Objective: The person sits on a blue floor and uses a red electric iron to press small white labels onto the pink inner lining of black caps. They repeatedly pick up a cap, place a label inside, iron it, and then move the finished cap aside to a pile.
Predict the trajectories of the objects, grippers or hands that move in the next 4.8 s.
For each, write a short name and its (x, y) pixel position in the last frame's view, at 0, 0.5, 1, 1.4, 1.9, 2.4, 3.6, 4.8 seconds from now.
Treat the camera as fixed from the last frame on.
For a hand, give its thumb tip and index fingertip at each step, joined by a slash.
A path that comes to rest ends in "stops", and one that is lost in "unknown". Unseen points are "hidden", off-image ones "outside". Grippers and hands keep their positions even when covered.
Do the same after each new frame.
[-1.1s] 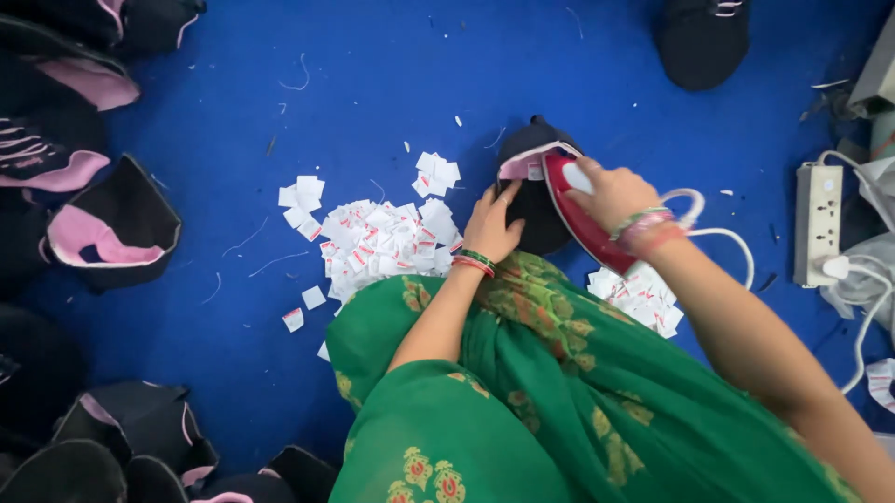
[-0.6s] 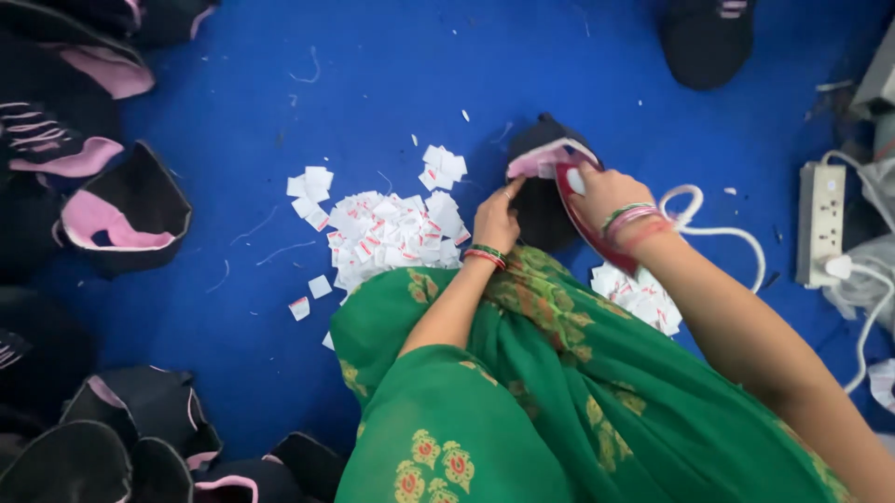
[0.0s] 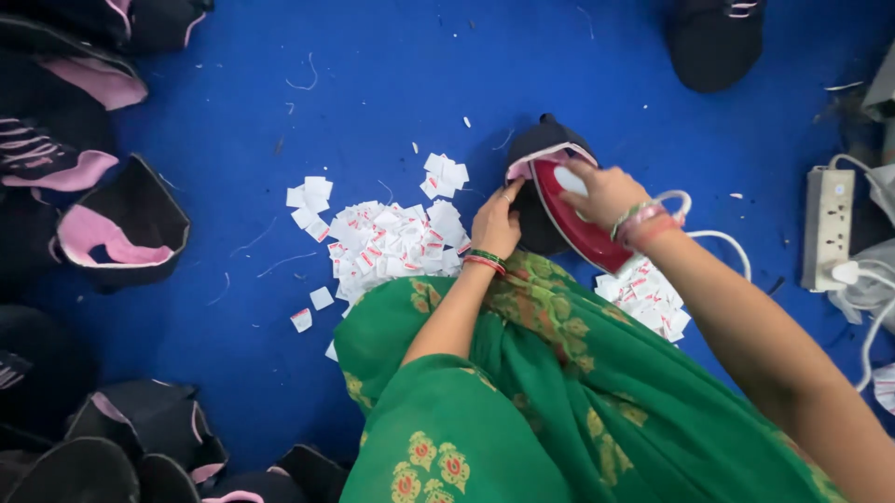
red and white electric iron: (579, 214) (585, 211) (578, 204) (579, 224) (611, 198) (650, 160) stops
black cap with pink lining: (543, 179) (542, 180) (539, 176) (523, 186) outside hidden hidden hidden
black cap with pink lining: (151, 423) (151, 423) (151, 423) (151, 423) (151, 423) (151, 423) (535, 170) (534, 195)
left hand: (512, 213)/(522, 175) (508, 209)/(516, 172) (512, 212)/(515, 176) (498, 192)/(491, 161) outside (232, 336)/(192, 327) (458, 211)/(465, 194) (406, 187)/(401, 185)
right hand: (561, 193)/(568, 158) (566, 192)/(579, 162) (555, 190)/(572, 164) (556, 197)/(567, 171) (619, 159)/(621, 172) (701, 139)/(677, 138) (544, 208)/(541, 178) (570, 234)/(579, 229)

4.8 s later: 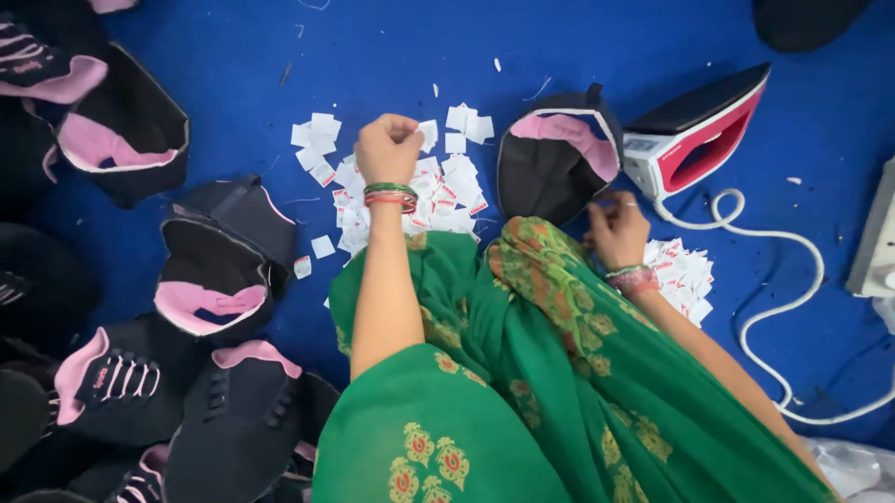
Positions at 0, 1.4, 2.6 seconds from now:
small white label: (425, 136) (550, 142) (552, 136)
left hand: (419, 135)/(413, 131) (545, 141)/(550, 130) (531, 170)/(542, 140)
right hand: (589, 209)/(599, 205) (561, 189)/(555, 150) (711, 135)/(741, 120)

